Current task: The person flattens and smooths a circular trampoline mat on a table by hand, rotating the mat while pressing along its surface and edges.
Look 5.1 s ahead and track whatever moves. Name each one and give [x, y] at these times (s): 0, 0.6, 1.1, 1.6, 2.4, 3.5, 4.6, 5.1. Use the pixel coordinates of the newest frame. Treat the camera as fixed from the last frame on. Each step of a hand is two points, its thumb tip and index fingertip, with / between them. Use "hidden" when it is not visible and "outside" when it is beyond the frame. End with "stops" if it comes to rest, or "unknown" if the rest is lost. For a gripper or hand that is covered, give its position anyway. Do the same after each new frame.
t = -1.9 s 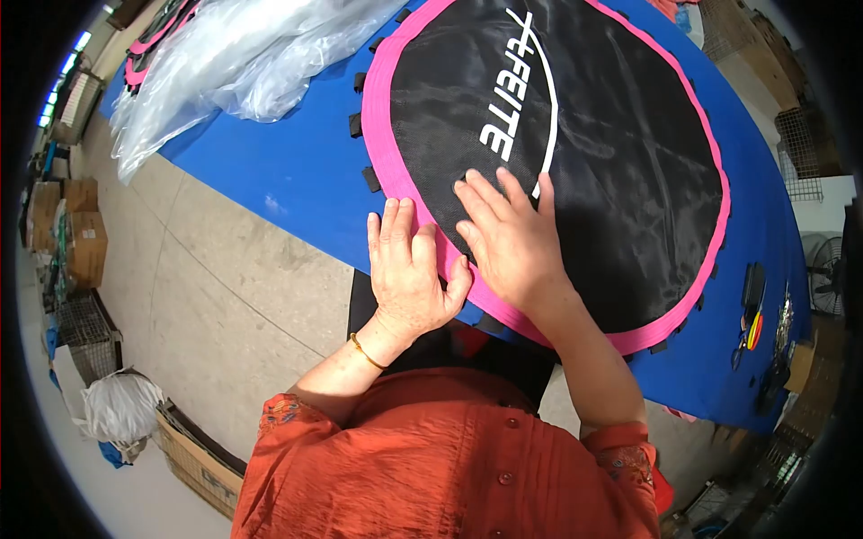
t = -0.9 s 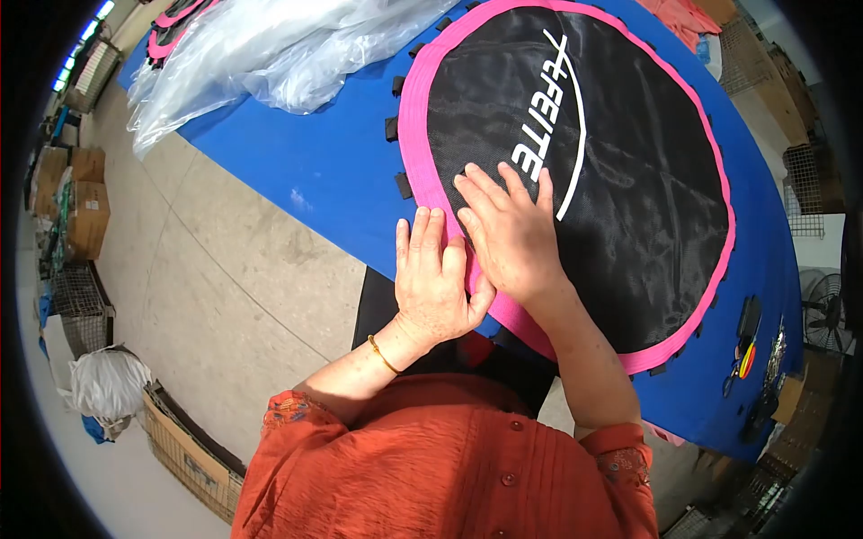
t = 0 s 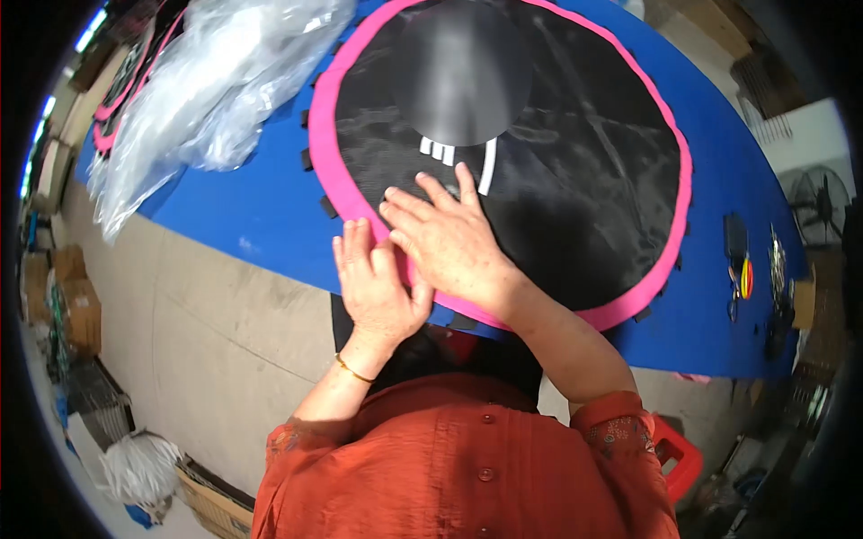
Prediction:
round black trampoline mat with pink border: [512, 137] [541, 158] [545, 156] [543, 156] [544, 156] [538, 154] [525, 146] [517, 146]
right hand: [401, 235]/[390, 206] [540, 270]/[541, 239] [567, 225]/[568, 198] [568, 223]/[570, 198] [596, 257]/[598, 232] [512, 259]/[514, 225] [465, 231]/[461, 198] [429, 231]/[419, 200]

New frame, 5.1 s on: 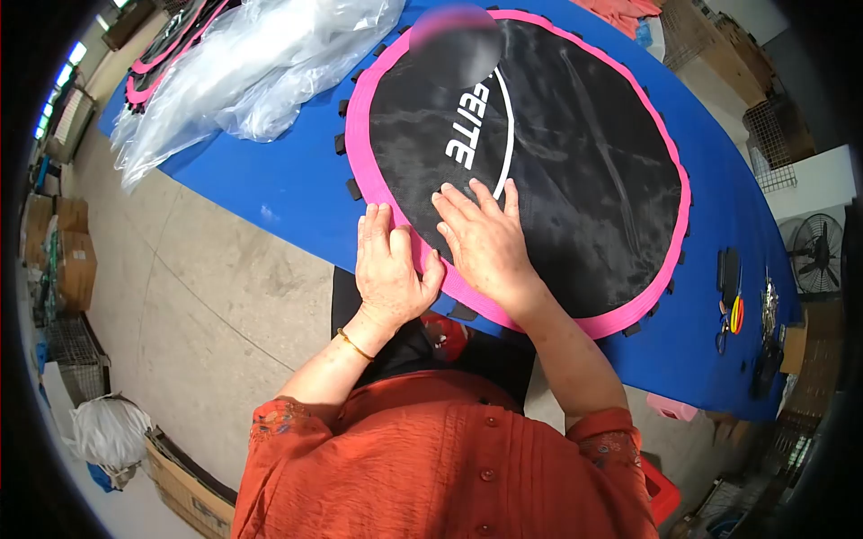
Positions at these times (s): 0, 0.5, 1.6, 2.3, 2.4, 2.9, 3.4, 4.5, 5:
round black trampoline mat with pink border: [533, 158] [529, 161] [574, 171] [567, 175] [566, 172] [564, 173] [562, 171] stops
left hand: [429, 252]/[405, 226] [427, 252]/[405, 227] [405, 152]/[393, 130] [495, 302]/[496, 274] stops
right hand: [444, 224]/[439, 195] [452, 255]/[426, 222] [569, 322]/[583, 292] [542, 317]/[549, 287] [546, 317]/[553, 288] [542, 312]/[544, 284] [537, 311]/[541, 283] [523, 290]/[522, 264] [505, 282]/[500, 254]

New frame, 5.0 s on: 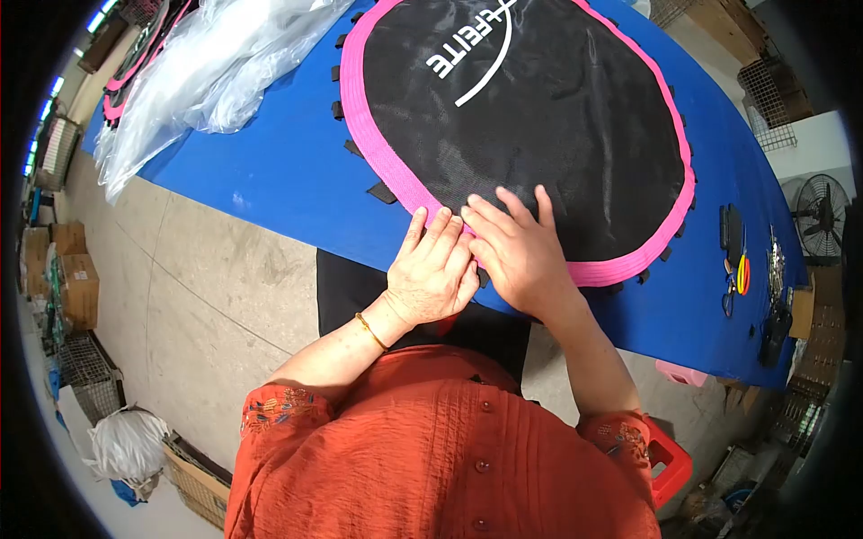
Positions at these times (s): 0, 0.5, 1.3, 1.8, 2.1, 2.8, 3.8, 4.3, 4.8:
round black trampoline mat with pink border: [529, 117] [530, 117] [533, 122] [534, 125] [538, 136] [562, 180] [567, 196] [573, 169] [563, 142]
right hand: [480, 244]/[473, 215] [509, 256]/[510, 225] [518, 271]/[515, 240] [531, 276]/[525, 248] [560, 276]/[554, 248] [555, 287]/[559, 259] [580, 287]/[583, 253] [606, 278]/[607, 251] [601, 276]/[606, 248]

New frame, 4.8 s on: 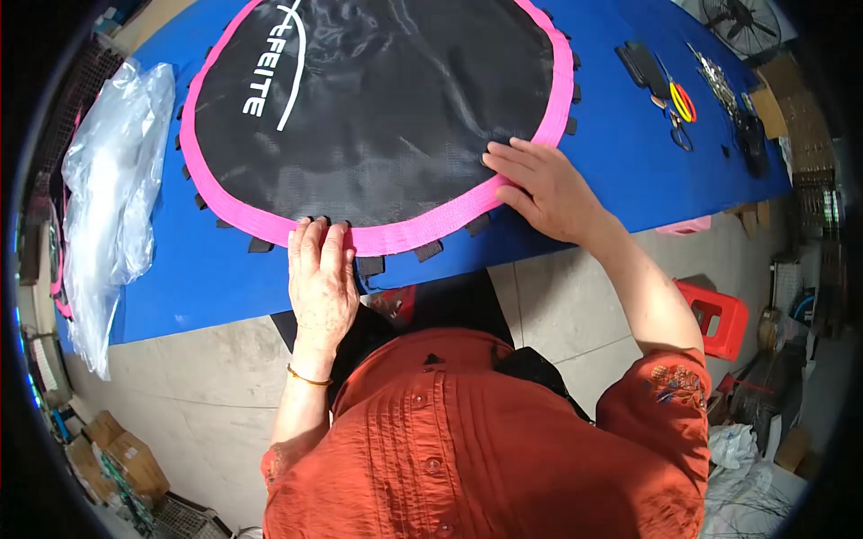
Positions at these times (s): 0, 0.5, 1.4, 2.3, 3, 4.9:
round black trampoline mat with pink border: [375, 97] [367, 94] [353, 95] [335, 100] [329, 103] [320, 113]
left hand: [347, 250]/[339, 221] [302, 243]/[288, 224] stops
right hand: [502, 191]/[491, 161] [465, 202]/[455, 168] [453, 167]/[445, 136] [406, 217]/[391, 186] [372, 213]/[355, 181] [393, 251]/[371, 222]

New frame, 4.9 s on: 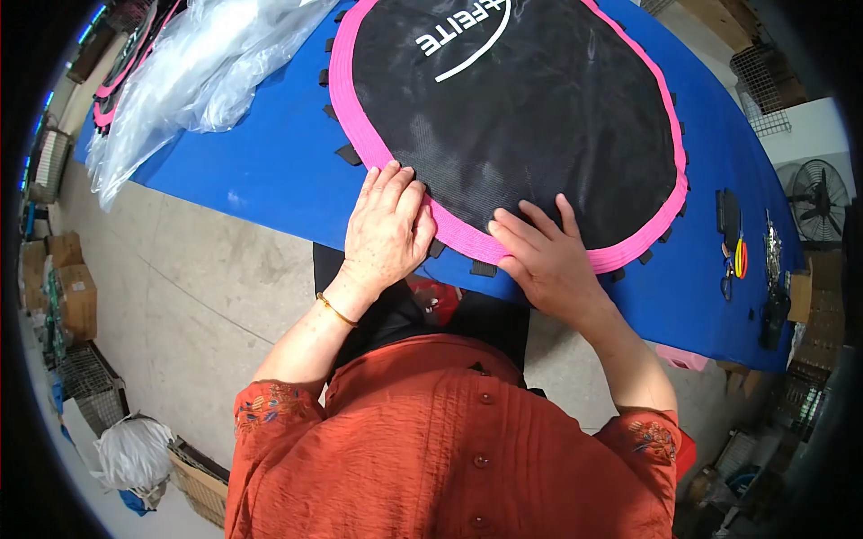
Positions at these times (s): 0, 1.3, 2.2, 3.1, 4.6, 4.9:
round black trampoline mat with pink border: [515, 109] [526, 109] [535, 111] [544, 103] [519, 95] [516, 94]
right hand: [504, 262]/[499, 227] [574, 235]/[576, 208] [576, 226]/[586, 200] [575, 183]/[589, 157] [429, 165]/[421, 134] [471, 205]/[458, 175]

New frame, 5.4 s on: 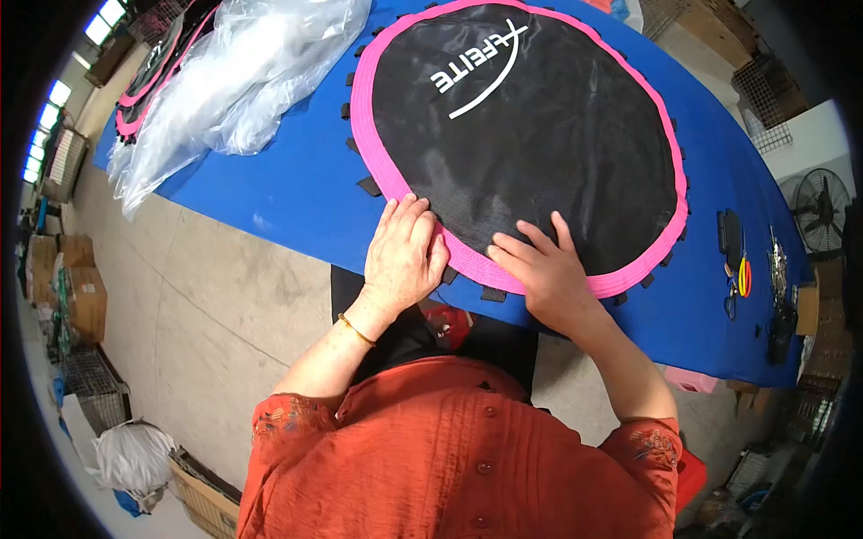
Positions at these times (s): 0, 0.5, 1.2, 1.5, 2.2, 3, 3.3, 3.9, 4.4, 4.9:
round black trampoline mat with pink border: [526, 135] [527, 138] [525, 139] [533, 138] [539, 139] [527, 142] [526, 144] [523, 146] [526, 145] [543, 147]
left hand: [438, 236]/[431, 213] [438, 235]/[432, 214] [439, 236]/[432, 214] [436, 237]/[432, 214] [437, 236]/[432, 214] outside outside outside outside outside
right hand: [525, 270]/[494, 249] [524, 270]/[492, 247] [523, 271]/[492, 245] [544, 283]/[514, 256] [600, 270]/[587, 234] [591, 278]/[574, 244] [591, 274]/[575, 240] [591, 273]/[576, 241] [584, 271]/[569, 244] [556, 276]/[539, 244]

